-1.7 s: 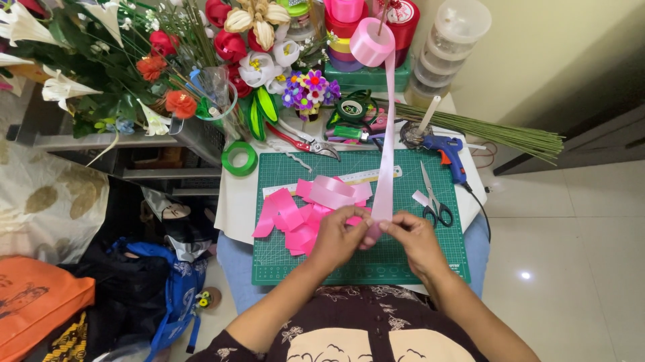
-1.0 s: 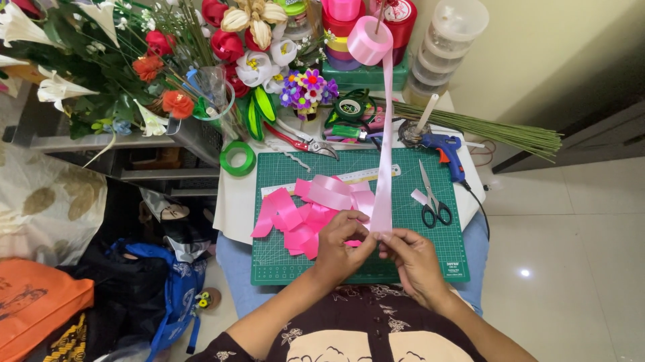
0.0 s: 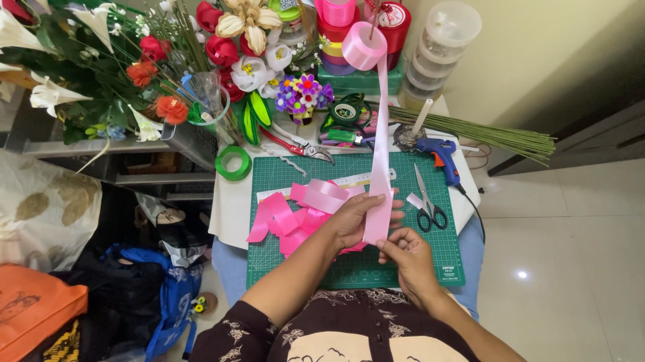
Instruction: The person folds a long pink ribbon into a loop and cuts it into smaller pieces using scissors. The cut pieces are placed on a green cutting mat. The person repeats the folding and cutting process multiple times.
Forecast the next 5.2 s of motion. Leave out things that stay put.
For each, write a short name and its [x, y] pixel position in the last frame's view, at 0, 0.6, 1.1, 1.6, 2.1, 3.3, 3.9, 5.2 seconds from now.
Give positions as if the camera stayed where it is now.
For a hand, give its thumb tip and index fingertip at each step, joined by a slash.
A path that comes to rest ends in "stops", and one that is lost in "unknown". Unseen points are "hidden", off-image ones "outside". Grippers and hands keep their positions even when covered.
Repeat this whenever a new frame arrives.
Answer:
long light pink satin ribbon: [379, 206] [370, 185] [374, 179] [374, 191] [369, 191] [393, 212] [400, 211] [378, 193]
left hand: [384, 199]/[395, 193] [373, 190]/[378, 190] [375, 190]/[382, 195] [370, 201]/[379, 208] [362, 203]/[371, 213] [374, 239]/[376, 239] [390, 221]/[394, 214] [383, 178]/[397, 186]
right hand: [378, 242]/[389, 242] [387, 184]/[384, 176] [368, 186]/[371, 185] [366, 181]/[368, 180] [366, 188]/[371, 190] [395, 234]/[394, 236] [400, 230]/[399, 232] [392, 207]/[394, 196]

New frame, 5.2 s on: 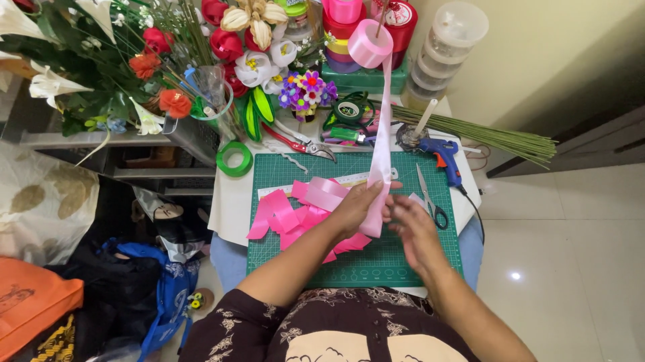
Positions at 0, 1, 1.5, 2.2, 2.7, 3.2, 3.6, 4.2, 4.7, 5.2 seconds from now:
long light pink satin ribbon: [378, 196] [372, 193] [367, 196] [367, 198] [364, 200] [369, 199] [371, 211] [377, 236] [383, 231] [379, 228]
left hand: [384, 181]/[398, 189] [378, 185]/[386, 195] [364, 218]/[375, 221] [361, 224]/[366, 236] [363, 227]/[362, 235] [364, 190]/[364, 188] [362, 211]/[362, 205] [369, 262]/[367, 263] [376, 257]/[374, 254] [371, 253]/[367, 255]
right hand: [393, 210]/[394, 199] [371, 178]/[373, 178] [364, 177]/[368, 178] [368, 176]/[372, 173] [365, 179]/[368, 176] [365, 179]/[367, 178] [370, 200]/[375, 201] [374, 260]/[370, 255] [380, 262]/[378, 254] [379, 256]/[373, 251]

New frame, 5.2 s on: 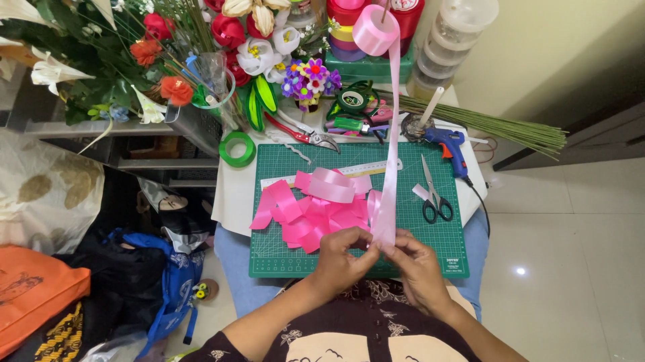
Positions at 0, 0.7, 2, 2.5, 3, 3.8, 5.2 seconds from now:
long light pink satin ribbon: [385, 219] [378, 215] [382, 191] [383, 183] [378, 195] [390, 176] [404, 182]
left hand: [377, 243]/[373, 246] [373, 243]/[365, 241] [380, 213]/[388, 216] [377, 201]/[382, 223] [376, 201]/[382, 222] [380, 196]/[375, 212] [376, 174]/[393, 177]
right hand: [384, 247]/[378, 242] [378, 198]/[382, 196] [372, 200]/[382, 185] [375, 194]/[377, 189] [372, 191]/[376, 194] [389, 180]/[391, 186] [399, 208]/[405, 211]

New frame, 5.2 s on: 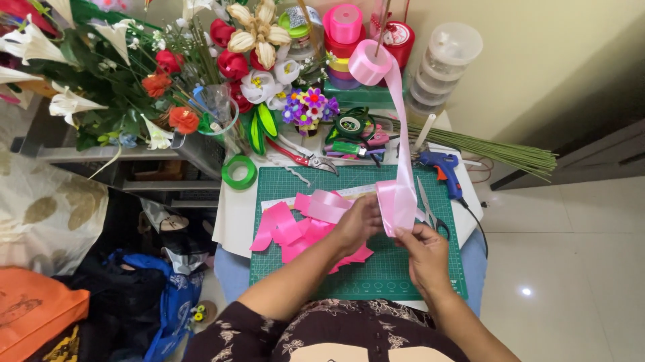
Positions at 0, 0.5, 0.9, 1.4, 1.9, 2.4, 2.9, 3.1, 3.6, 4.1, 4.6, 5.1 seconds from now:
long light pink satin ribbon: [399, 203] [402, 205] [401, 205] [396, 196] [383, 193] [385, 194] [383, 196] [383, 196] [389, 206] [394, 211] [397, 207] [392, 206]
left hand: [372, 196]/[389, 199] [385, 187]/[420, 193] [384, 189]/[421, 197] [401, 198]/[418, 202] [390, 195]/[396, 214] [390, 200]/[396, 217] [390, 203]/[395, 219] [388, 205]/[393, 224] [387, 233]/[390, 251] [381, 226]/[387, 222] [389, 221]/[389, 217] [392, 202]/[378, 168]
right hand: [395, 230]/[401, 232] [396, 237]/[403, 237] [394, 237]/[412, 242] [389, 238]/[406, 222] [388, 185]/[384, 191] [378, 191]/[382, 193] [372, 193]/[378, 197] [379, 190]/[385, 195] [383, 219]/[383, 222] [400, 219]/[398, 221] [400, 219]/[399, 230] [404, 223]/[410, 234]

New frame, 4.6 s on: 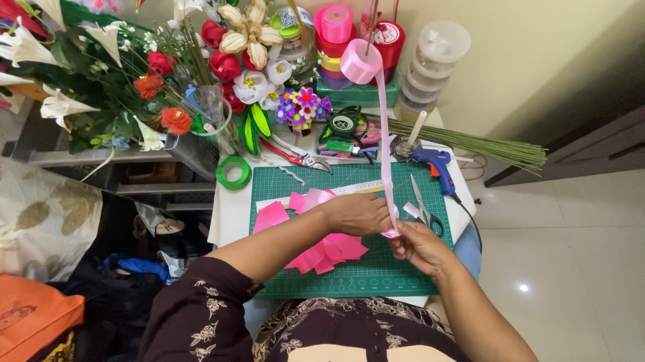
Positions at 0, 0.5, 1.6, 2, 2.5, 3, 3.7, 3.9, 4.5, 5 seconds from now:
long light pink satin ribbon: [391, 209] [386, 208] [379, 194] [369, 190] [369, 203] [362, 210] [368, 206] [368, 205] [381, 208] [387, 204]
left hand: [383, 223]/[383, 219] [385, 204]/[371, 170] [373, 182]/[394, 189] [369, 196]/[378, 207] [367, 214]/[376, 217] [353, 233]/[360, 234] [375, 214]/[381, 228] [371, 212]/[377, 227] [377, 233]/[373, 243] [377, 214]/[381, 211]
right hand: [394, 221]/[393, 232] [398, 225]/[404, 235] [399, 197]/[395, 194] [371, 189]/[370, 193] [367, 193]/[373, 195] [364, 195]/[370, 197] [363, 200]/[367, 200] [360, 200]/[365, 200] [378, 212]/[376, 217] [391, 209]/[388, 210]

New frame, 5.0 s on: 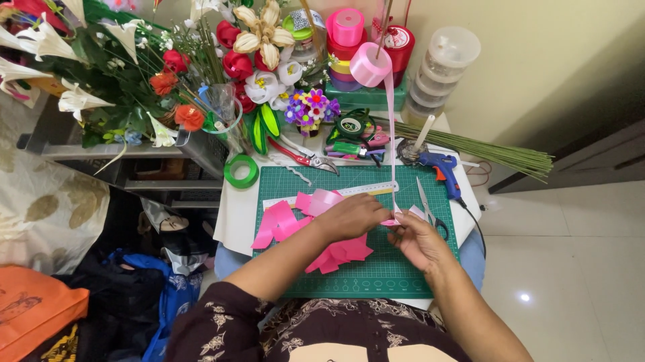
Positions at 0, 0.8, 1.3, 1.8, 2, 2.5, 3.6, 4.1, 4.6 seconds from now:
long light pink satin ribbon: [393, 209] [400, 206] [393, 222] [392, 210] [389, 204] [384, 201] [378, 221] [379, 223] [377, 228]
left hand: [383, 219]/[387, 216] [383, 196]/[379, 180] [381, 203]/[407, 206] [395, 213]/[407, 211] [391, 210]/[403, 219] [387, 209]/[393, 226] [388, 214]/[392, 230] [387, 226]/[387, 245] [386, 228]/[380, 252]
right hand: [397, 215]/[394, 215] [403, 226]/[406, 233] [389, 253]/[388, 258] [383, 251]/[383, 253] [401, 233]/[397, 228] [380, 203]/[380, 205] [374, 208]/[377, 207] [370, 215]/[374, 216] [376, 220]/[380, 222]

